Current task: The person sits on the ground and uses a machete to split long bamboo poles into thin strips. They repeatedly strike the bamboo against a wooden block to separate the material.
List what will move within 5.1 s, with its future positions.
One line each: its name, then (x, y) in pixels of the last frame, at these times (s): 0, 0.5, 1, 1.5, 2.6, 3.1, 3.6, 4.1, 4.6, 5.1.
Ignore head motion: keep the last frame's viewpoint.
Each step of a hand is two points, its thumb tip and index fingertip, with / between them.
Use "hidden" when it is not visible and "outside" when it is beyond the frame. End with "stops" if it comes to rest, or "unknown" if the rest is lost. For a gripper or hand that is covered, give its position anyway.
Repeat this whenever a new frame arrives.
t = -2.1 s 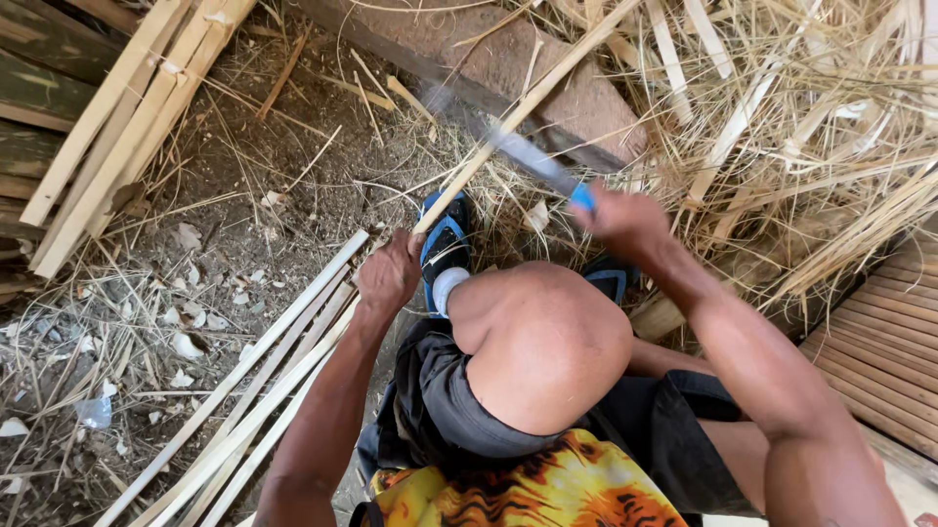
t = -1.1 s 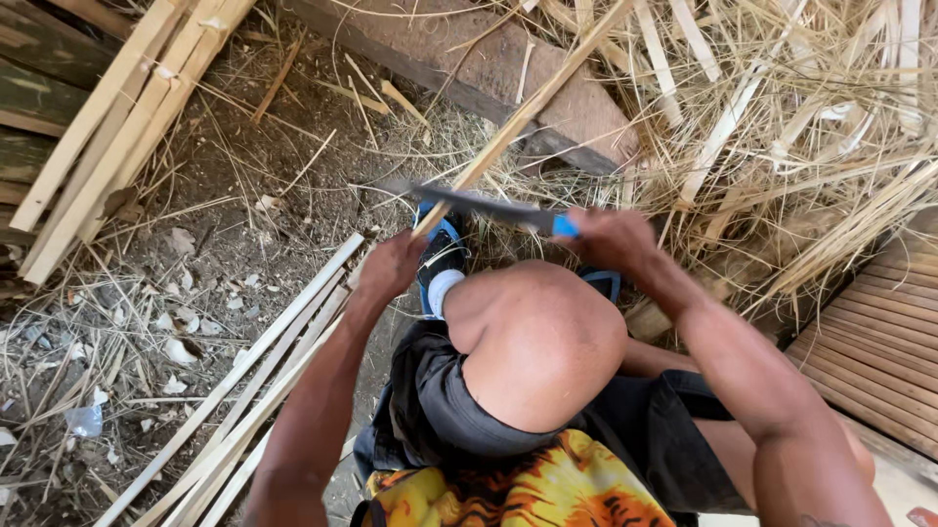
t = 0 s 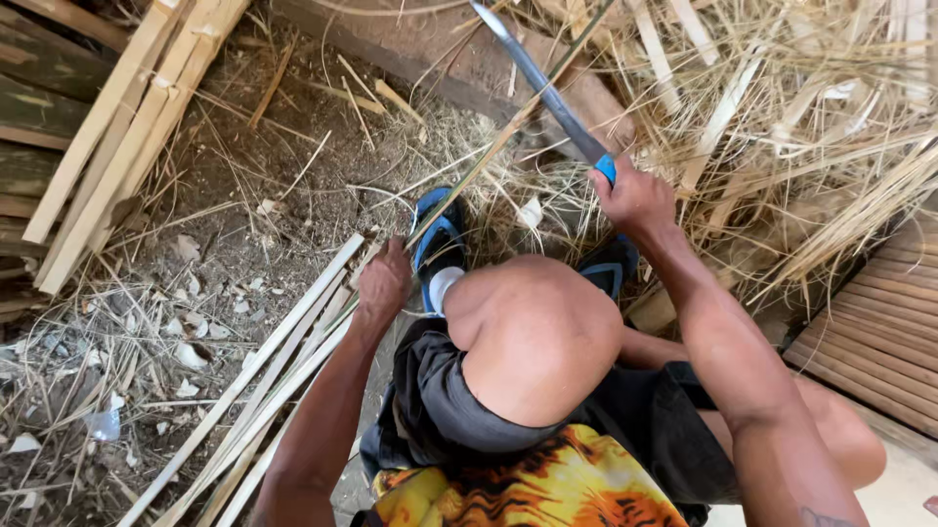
machete with blue handle: (557, 105) (514, 117) (692, 38) (484, 189) (652, 54) (480, 188) (588, 75) (624, 59) (534, 120) (596, 70)
bamboo strip with green back: (421, 231) (463, 172) (427, 228) (430, 233) (417, 236) (429, 220) (457, 169) (420, 225) (436, 224) (426, 234)
left hand: (409, 247)/(402, 240) (468, 177)/(461, 181) (421, 241)/(413, 242) (429, 243)/(421, 264) (411, 257)/(401, 255) (423, 237)/(421, 237) (465, 160)/(458, 154) (418, 239)/(414, 230) (438, 229)/(426, 233) (425, 246)/(410, 243)
right hand: (596, 173)/(617, 168) (565, 191)/(587, 189) (683, 103)/(692, 123) (562, 206)/(585, 211) (665, 120)/(680, 135) (543, 210)/(563, 210) (611, 146)/(629, 146) (637, 124)/(654, 133) (583, 182)/(610, 178) (625, 153)/(647, 155)

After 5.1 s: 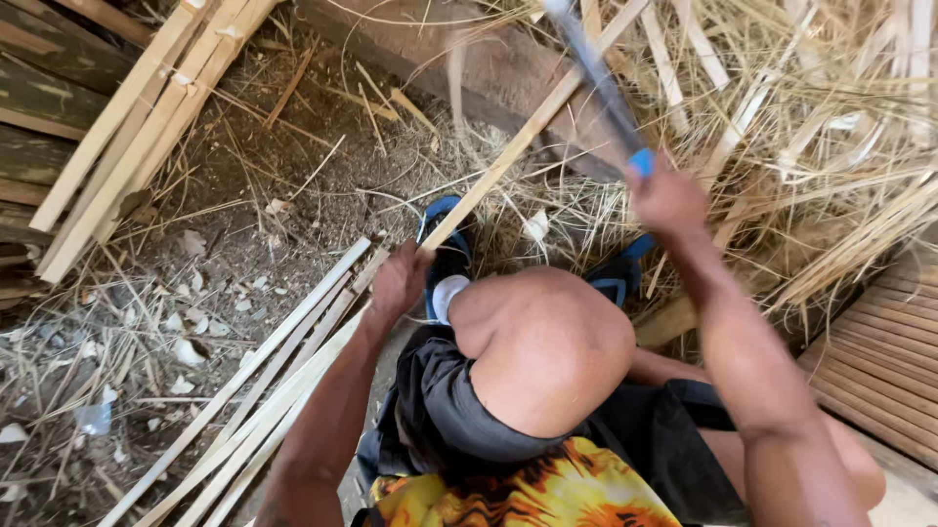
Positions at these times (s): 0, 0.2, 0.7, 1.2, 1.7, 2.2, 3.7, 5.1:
machete with blue handle: (604, 88) (469, 228) (658, 66) (661, 65) (609, 72) (609, 85) (654, 75) (487, 181)
bamboo strip with green back: (432, 242) (447, 221) (430, 242) (427, 233) (423, 240) (499, 163) (431, 239) (448, 204)
left hand: (431, 254)/(416, 251) (446, 231)/(437, 241) (423, 256)/(412, 260) (426, 245)/(425, 232) (419, 248)/(417, 223) (528, 144)/(514, 114) (427, 246)/(419, 243) (457, 215)/(430, 212)
right hand: (631, 169)/(651, 171) (556, 217)/(576, 208) (658, 139)/(679, 146) (660, 131)/(674, 142) (638, 141)/(662, 142) (628, 157)/(646, 165) (663, 144)/(683, 151) (542, 227)/(550, 223)

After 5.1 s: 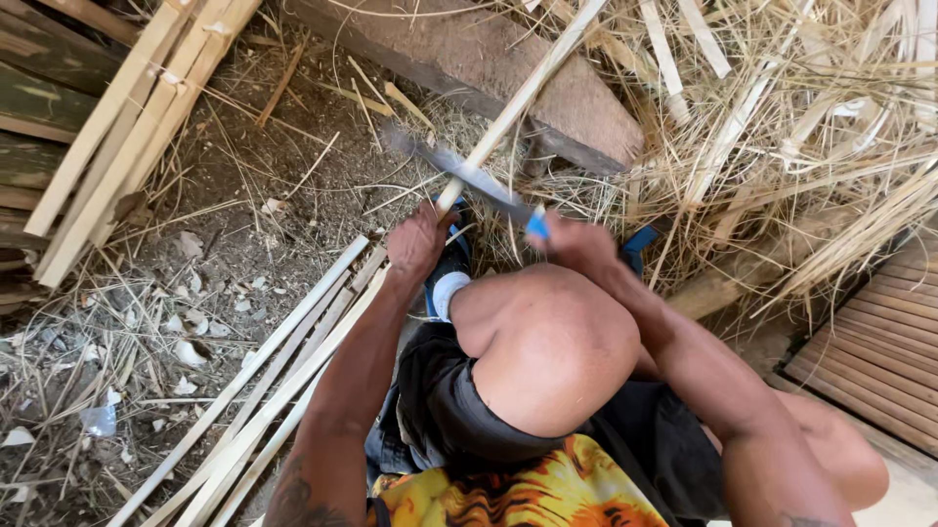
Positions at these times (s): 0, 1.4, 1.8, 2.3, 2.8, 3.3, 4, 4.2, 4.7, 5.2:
machete with blue handle: (481, 181) (477, 146) (614, 44) (610, 56) (486, 153) (484, 195) (518, 55) (482, 7) (357, 84) (303, 229)
bamboo strip with green back: (443, 205) (423, 219) (405, 256) (390, 255) (430, 184) (378, 283) (333, 300) (302, 315) (244, 357) (174, 467)
left hand: (452, 216)/(425, 213) (420, 224)/(411, 223) (404, 260)/(395, 259) (398, 261)/(391, 259) (438, 184)/(432, 174) (415, 241)/(407, 238) (405, 209)/(397, 207) (385, 188)/(383, 197) (303, 245)/(299, 253) (346, 296)/(339, 291)
right hand: (537, 227)/(545, 223) (529, 206)/(551, 196) (632, 115)/(652, 122) (629, 123)/(652, 128) (548, 202)/(571, 197) (552, 225)/(568, 211) (579, 138)/(599, 126) (540, 108)/(558, 92) (437, 133)/(445, 112) (388, 230)/(387, 210)

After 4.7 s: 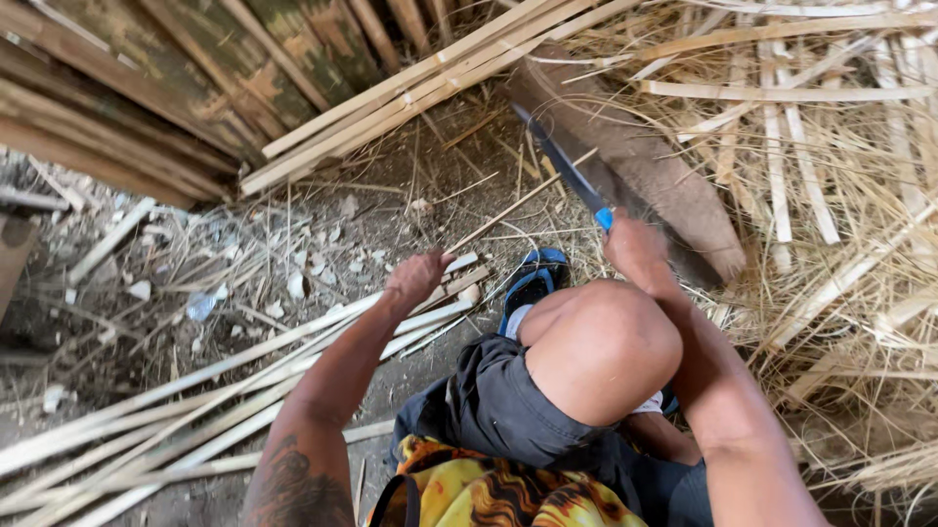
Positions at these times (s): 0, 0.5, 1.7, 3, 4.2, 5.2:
machete with blue handle: (567, 170) (469, 245) (505, 100) (748, 232) (676, 261) (720, 242)
bamboo strip with green back: (352, 315) (209, 377) (350, 373) stops
wide pale bamboo slat: (454, 53) (454, 53) outside (823, 194) (747, 232) (765, 223)
left hand: (451, 257)/(439, 262) (450, 315)/(444, 308) (418, 86)/(402, 42) (625, 245)/(604, 230) (580, 284)/(576, 289) (554, 300)/(537, 314)
right hand: (606, 231)/(619, 220) (533, 279)/(538, 265) (518, 165)/(535, 173) (706, 310)/(717, 313) (683, 332)/(699, 340) (734, 306)/(762, 316)

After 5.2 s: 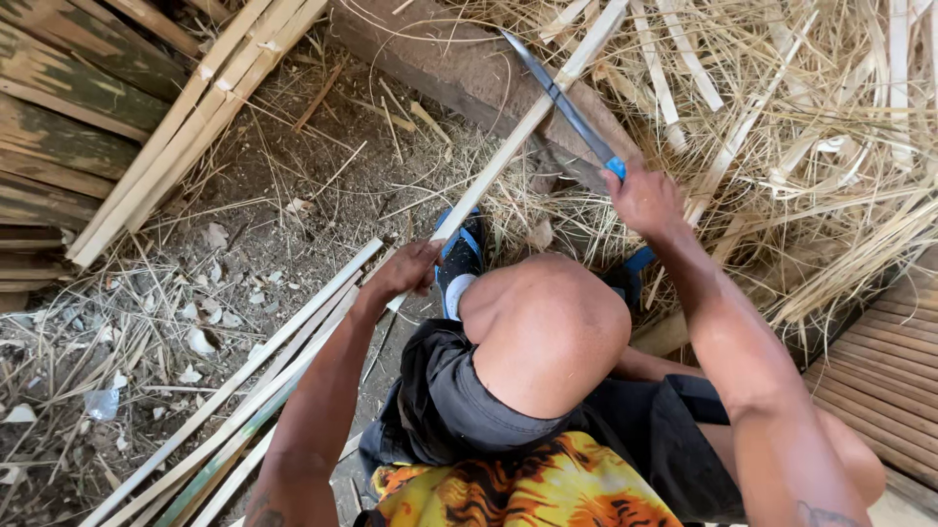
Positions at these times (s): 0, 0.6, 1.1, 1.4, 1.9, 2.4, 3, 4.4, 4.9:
machete with blue handle: (569, 111) (526, 120) (548, 100) (464, 153) (468, 203) (461, 173) (553, 111) (530, 130) (524, 129)
wide pale bamboo slat: (531, 120) (517, 114) (508, 127) (508, 136) (475, 177) (461, 185) (454, 201) (463, 176) (455, 194)
left hand: (442, 242)/(436, 261) (432, 251)/(410, 242) (418, 269)/(390, 264) (471, 199)/(450, 192) (443, 234)/(424, 229) (457, 215)/(446, 203) (434, 247)/(422, 236) (457, 210)/(434, 204) (442, 238)/(422, 222)
right hand: (603, 171)/(633, 167) (576, 167)/(598, 164) (592, 159)/(619, 151) (523, 203)/(547, 199) (536, 218)/(548, 208) (530, 219)/(550, 209) (580, 163)/(604, 172) (560, 194)/(582, 194) (562, 190)/(580, 177)

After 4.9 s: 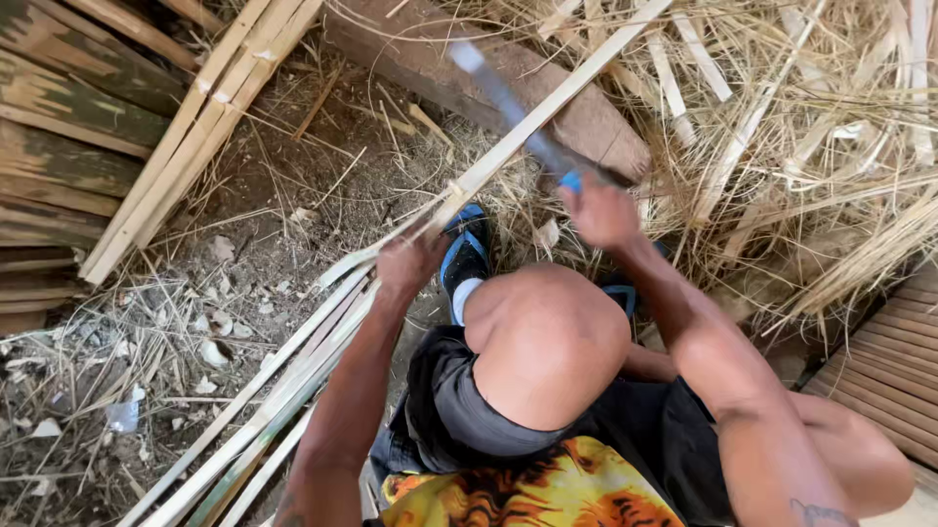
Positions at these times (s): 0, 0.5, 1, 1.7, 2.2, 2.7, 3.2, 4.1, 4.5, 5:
machete with blue handle: (525, 126) (596, 89) (602, 97) (484, 186) (570, 116) (584, 111) (575, 98) (632, 83) (638, 85) (535, 133)
wide pale bamboo slat: (457, 195) (440, 205) (469, 189) (466, 202) (448, 238) (437, 242) (498, 173) (447, 240) (509, 179) (469, 223)
left hand: (445, 240)/(424, 224) (441, 274)/(449, 249) (476, 218)/(450, 193) (439, 245)/(427, 237) (422, 269)/(404, 262) (423, 297)/(388, 260) (500, 193)/(477, 187) (398, 278)/(384, 240) (511, 190)/(496, 210) (459, 244)/(441, 253)
right hand: (566, 188)/(584, 173) (620, 169)/(645, 164) (611, 175)/(636, 166) (553, 218)/(576, 209) (607, 167)/(631, 165) (629, 175)/(653, 173) (594, 178)/(615, 183) (651, 150)/(677, 151) (647, 152)/(667, 160) (579, 197)/(593, 165)

